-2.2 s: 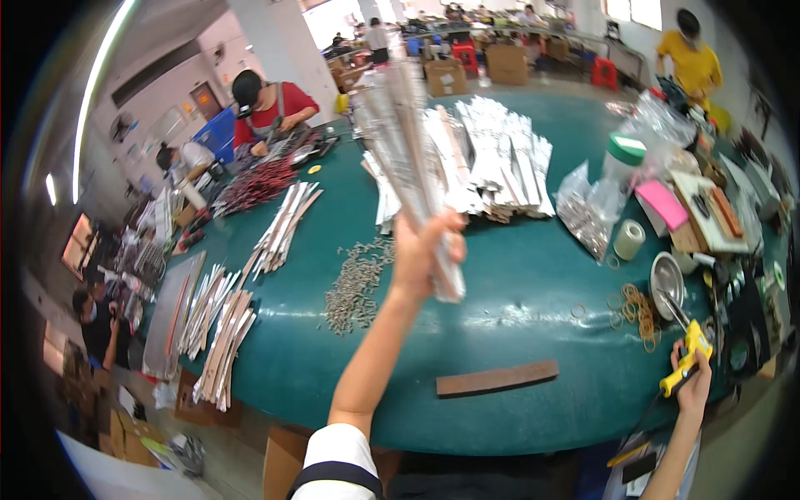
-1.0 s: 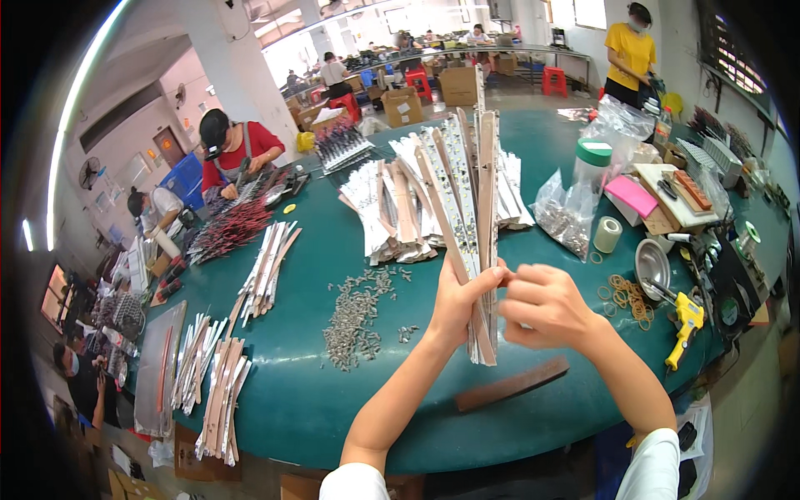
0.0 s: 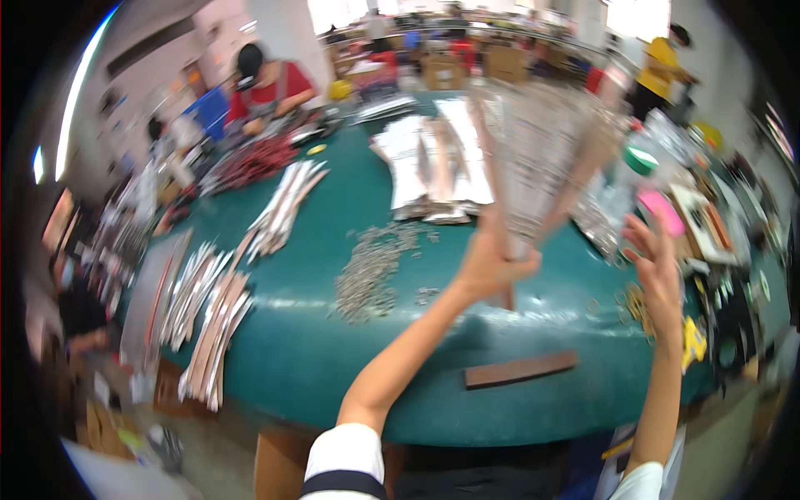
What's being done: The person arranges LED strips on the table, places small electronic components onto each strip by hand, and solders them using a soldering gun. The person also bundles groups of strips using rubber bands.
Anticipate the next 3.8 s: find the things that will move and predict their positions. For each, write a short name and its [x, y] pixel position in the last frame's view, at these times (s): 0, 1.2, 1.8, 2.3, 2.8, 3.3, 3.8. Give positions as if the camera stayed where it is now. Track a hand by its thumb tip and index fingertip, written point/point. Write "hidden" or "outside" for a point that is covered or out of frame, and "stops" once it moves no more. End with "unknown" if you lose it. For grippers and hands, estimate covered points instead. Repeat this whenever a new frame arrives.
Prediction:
yellow soldering gun: [692, 340] [692, 340] [692, 340] [692, 340] [701, 355] [733, 421] [719, 406]
bundle of LED strips: [531, 181] [578, 233] [608, 324] [600, 326] [602, 317] stops
left hand: [532, 257]/[514, 201] [552, 296]/[532, 235] [577, 300]/[612, 296] [552, 277]/[597, 288] [559, 303]/[584, 310] [569, 308]/[587, 307] [496, 351]/[521, 345]
right hand: [643, 260]/[656, 207] [632, 220]/[645, 170] [618, 405]/[636, 364] [679, 388]/[685, 376] [680, 372]/[683, 368] [706, 433]/[727, 410] [697, 428]/[717, 385]

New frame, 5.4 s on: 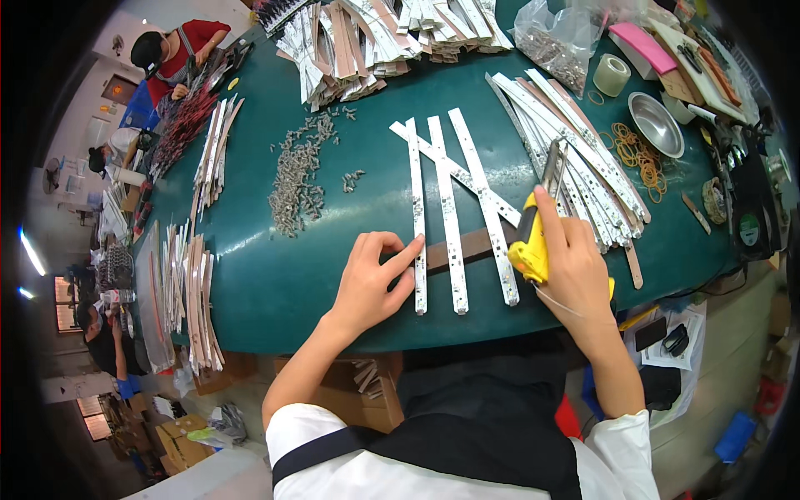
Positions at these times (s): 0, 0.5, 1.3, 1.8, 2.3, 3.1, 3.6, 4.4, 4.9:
yellow soldering gun: [534, 240] [540, 269] [613, 233] [634, 210] [615, 241] [538, 305] [574, 297] [590, 250] [655, 240]
white LED strip: [486, 205] [478, 224] [465, 219] stops
white LED strip: [458, 174] [468, 191] [489, 208] stops
white LED strip: hidden hidden hidden hidden [536, 188] [498, 188] [501, 190] [506, 198] [498, 200]
white LED strip: hidden hidden hidden hidden hidden [521, 194] [539, 182] [522, 203] [514, 205]
left hand: [408, 271]/[424, 239] [469, 267]/[488, 224] [450, 268]/[470, 213] [534, 170]/[555, 163] [516, 176]/[535, 181] [495, 205]/[511, 206] [513, 210]/[527, 210] [505, 209]/[523, 188] [498, 210]/[514, 192]
right hand: [543, 257]/[538, 193] [533, 287]/[561, 225] [593, 249]/[635, 189] [627, 240]/[652, 171] [597, 261]/[636, 200] [525, 316]/[557, 268] [549, 303]/[605, 262] [583, 262]/[609, 212] [636, 238]/[684, 205]

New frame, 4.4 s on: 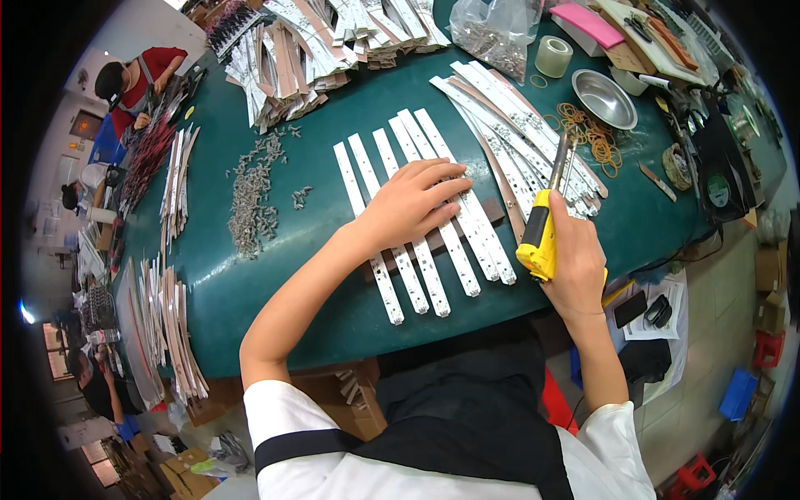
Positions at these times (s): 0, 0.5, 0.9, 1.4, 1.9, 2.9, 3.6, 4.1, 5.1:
yellow soldering gun: [540, 235] [605, 215] [531, 269] [567, 291] [584, 278] [497, 277] [505, 275] [509, 274] [465, 276]
white LED strip: hidden hidden [476, 176] [474, 193] [474, 182] stops
small electronic component: hidden hidden hidden hidden [296, 202] [350, 219] [356, 217] [360, 220] [365, 228]
left hand: [450, 205]/[467, 182] [443, 208]/[458, 187] [446, 210]/[462, 187] [454, 213]/[468, 182] [298, 206]/[295, 200] [351, 224]/[350, 215] [354, 224]/[355, 211] [356, 226]/[358, 217] [362, 236]/[359, 224]
right hand: [538, 248]/[555, 193] [587, 216]/[632, 173] [539, 268]/[532, 238] [541, 293]/[582, 250] [568, 313]/[570, 235] [469, 308]/[493, 228] [476, 306]/[499, 229] [479, 308]/[500, 230] [435, 311]/[455, 239]

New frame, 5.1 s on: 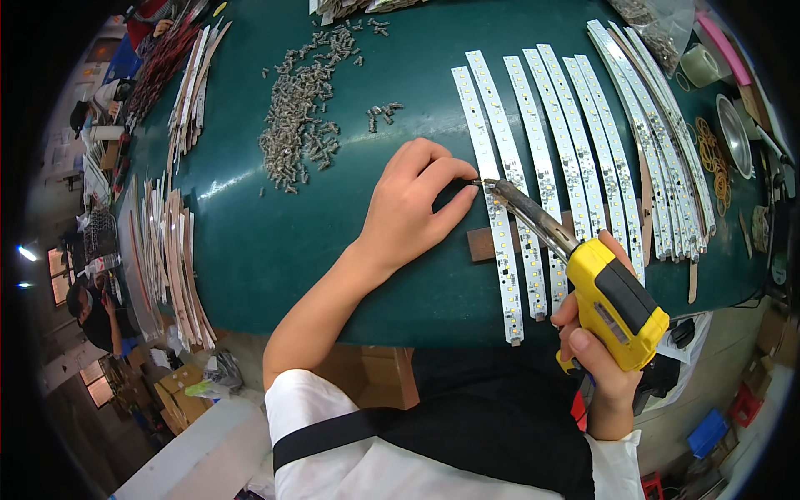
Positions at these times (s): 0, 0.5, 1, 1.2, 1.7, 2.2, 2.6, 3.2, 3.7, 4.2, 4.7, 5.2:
yellow soldering gun: [610, 297] [622, 297] [616, 294] [651, 301] [668, 313] [670, 311] [672, 313] [675, 317] [672, 314] [667, 310] [663, 309] [646, 291]
small electronic component: hidden hidden hidden hidden hidden hidden [374, 120] [479, 158] [490, 150] [494, 157] stops
right hand: [572, 335]/[598, 240] [582, 335]/[604, 237] [580, 334]/[602, 235] [613, 336]/[639, 232] [639, 339]/[664, 245] [643, 335]/[668, 244] [643, 341]/[668, 249] [648, 343]/[671, 254] [646, 340]/[668, 249] [638, 339]/[663, 246] [633, 337]/[659, 245] [610, 325]/[638, 230]

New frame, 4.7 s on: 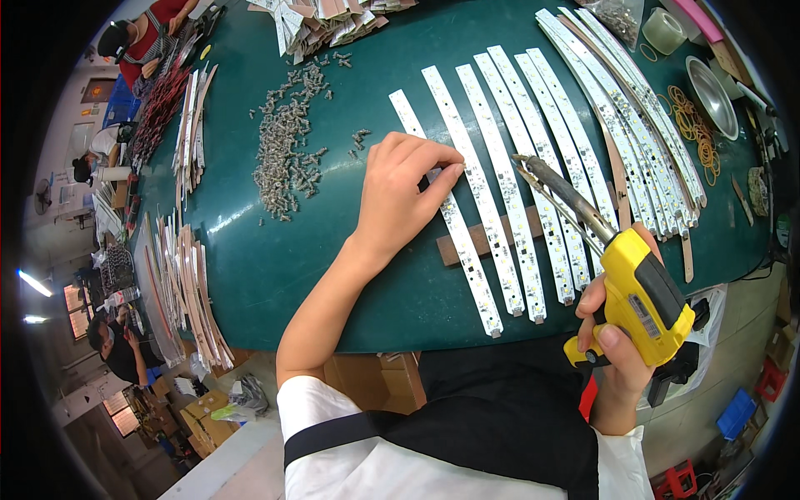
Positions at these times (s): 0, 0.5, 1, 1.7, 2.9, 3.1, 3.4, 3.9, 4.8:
yellow soldering gun: [641, 291] [619, 275] [595, 259] [596, 257] [661, 284] [657, 285] [663, 292] [636, 272] [695, 309]
right hand: [605, 325]/[634, 225] [578, 314]/[607, 213] [556, 294]/[576, 200] [558, 293]/[576, 197] [622, 312]/[652, 221] [619, 314]/[647, 221] [624, 318]/[653, 227] [601, 319]/[654, 212] [677, 346]/[681, 262]

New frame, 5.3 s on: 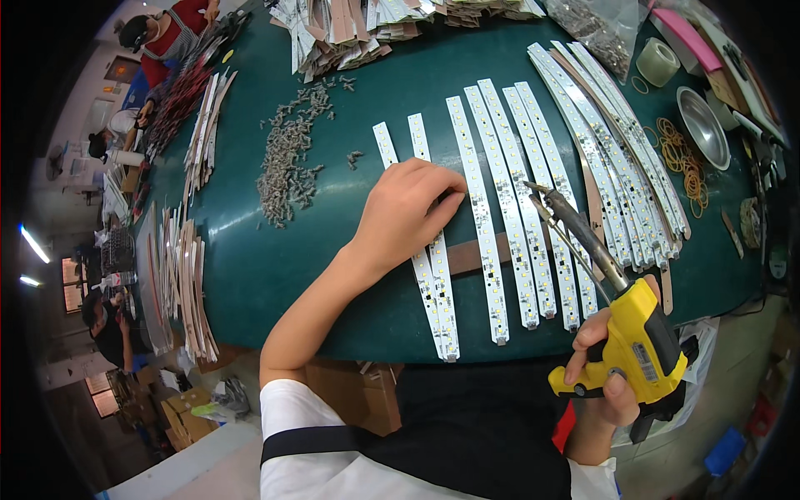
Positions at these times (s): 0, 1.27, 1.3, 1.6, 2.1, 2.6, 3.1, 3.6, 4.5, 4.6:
yellow soldering gun: [644, 337] [639, 320] [638, 318] [615, 307] [596, 286] [593, 283] [623, 293] [667, 317] [668, 310] [667, 316]
white LED strip: [482, 217] [482, 217] [482, 217] [482, 217] [482, 217] [482, 217] [482, 217] [463, 225] [453, 227] [453, 227]
small electronic component: [464, 192] [475, 194] [475, 194] [475, 195] [469, 193] [468, 194] [466, 195] [457, 199] [438, 208] hidden
left hand: [454, 197]/[458, 189] [461, 199]/[467, 192] [460, 199]/[467, 193] [460, 201]/[467, 191] [457, 201]/[461, 187] [459, 200]/[460, 190] [457, 203]/[458, 189] [467, 276]/[475, 248] [427, 175]/[426, 164] [478, 182]/[479, 170]
right hand: [616, 376]/[622, 285] [611, 355]/[628, 261] [609, 352]/[626, 259] [590, 334]/[598, 257] [565, 317]/[588, 234] [562, 311]/[586, 230] [587, 325]/[613, 237] [641, 341]/[647, 267] [644, 338]/[654, 257] [640, 342]/[655, 259]

